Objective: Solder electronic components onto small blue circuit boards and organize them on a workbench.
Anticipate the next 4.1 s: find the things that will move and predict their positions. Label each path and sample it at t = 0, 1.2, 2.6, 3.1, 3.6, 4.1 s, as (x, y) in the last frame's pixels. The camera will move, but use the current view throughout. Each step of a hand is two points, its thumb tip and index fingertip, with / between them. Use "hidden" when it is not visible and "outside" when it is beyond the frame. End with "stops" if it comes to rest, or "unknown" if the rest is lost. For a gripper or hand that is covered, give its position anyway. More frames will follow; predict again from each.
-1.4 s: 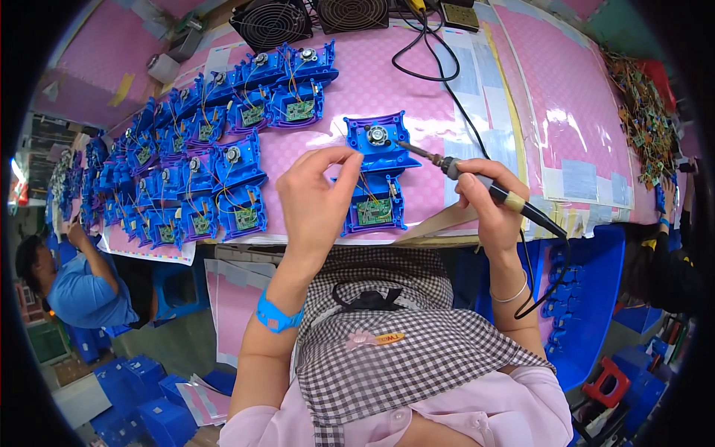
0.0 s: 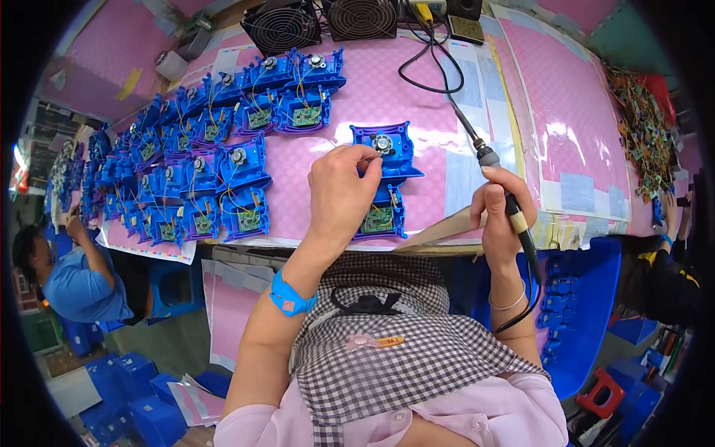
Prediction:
black soldering iron: (498, 181) (391, 169) (454, 22) stops
open blue casing with speaker and circuit board: (381, 181) (281, 180) stops
thin solder wire: hidden hidden (352, 234) (399, 167) hidden hidden
large blue bin with pink liner and parts: (559, 311) (559, 311) (559, 311) (559, 311) (559, 311) (544, 306)
left hand: (375, 162)/(372, 158) (244, 246)/(236, 235) (281, 238)/(283, 236) (368, 242)/(375, 241) (342, 234)/(351, 248) (312, 188)/(316, 205)
right hand: (490, 185)/(482, 169) (346, 185)/(363, 173) (369, 171)/(372, 204) (382, 91)/(381, 102) (572, 304)/(594, 289) (511, 403)/(511, 408)

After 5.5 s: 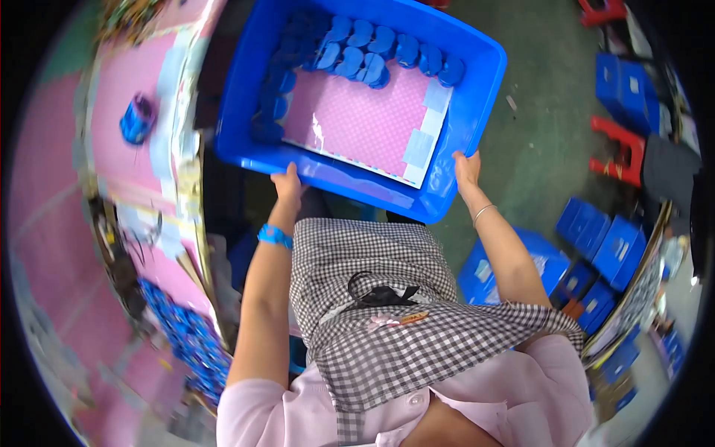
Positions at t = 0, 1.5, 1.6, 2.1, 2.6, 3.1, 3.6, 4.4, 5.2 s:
large blue bin with pink liner and parts: (360, 103) (356, 103) (354, 113) (351, 113) (360, 87) (345, 117) (315, 123) (303, 83) (303, 83)
left hand: (290, 165)/(283, 162) (335, 186)/(326, 184) (334, 188)/(328, 187) (350, 183)/(337, 175) (391, 197)/(382, 197) (366, 213)/(357, 216) (333, 211)/(323, 214) (416, 59)/(413, 69) outside
right hand: (453, 151)/(459, 141) (414, 6)/(403, 5) (404, 2)/(393, 1) (385, 1)/(373, 3) (352, 27)/(343, 35) (358, 69)/(348, 73) (362, 83)/(350, 78) outside outside

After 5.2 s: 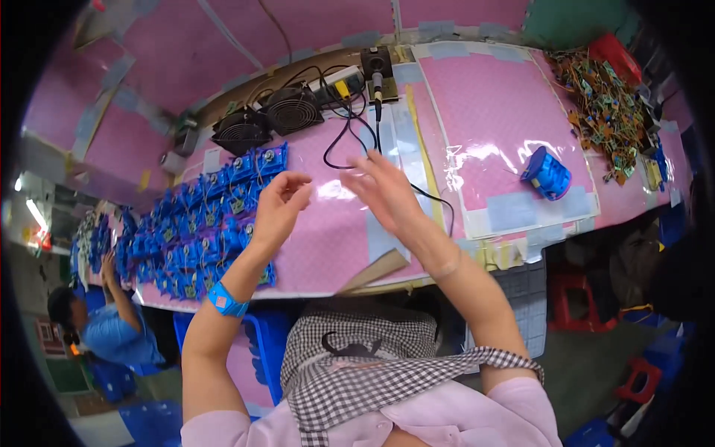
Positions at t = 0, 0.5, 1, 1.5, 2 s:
thin solder wire: (295, 237) (295, 237) (295, 237) (337, 181) (351, 169)
left hand: (309, 189)/(309, 181) (248, 261)/(248, 257) (269, 232)/(270, 224) (349, 223)/(332, 191) (343, 180)/(335, 178)
right hand: (363, 159)/(361, 150) (378, 302)/(382, 303) (378, 332)/(376, 320) (369, 311)/(367, 293) (559, 204)/(584, 186)

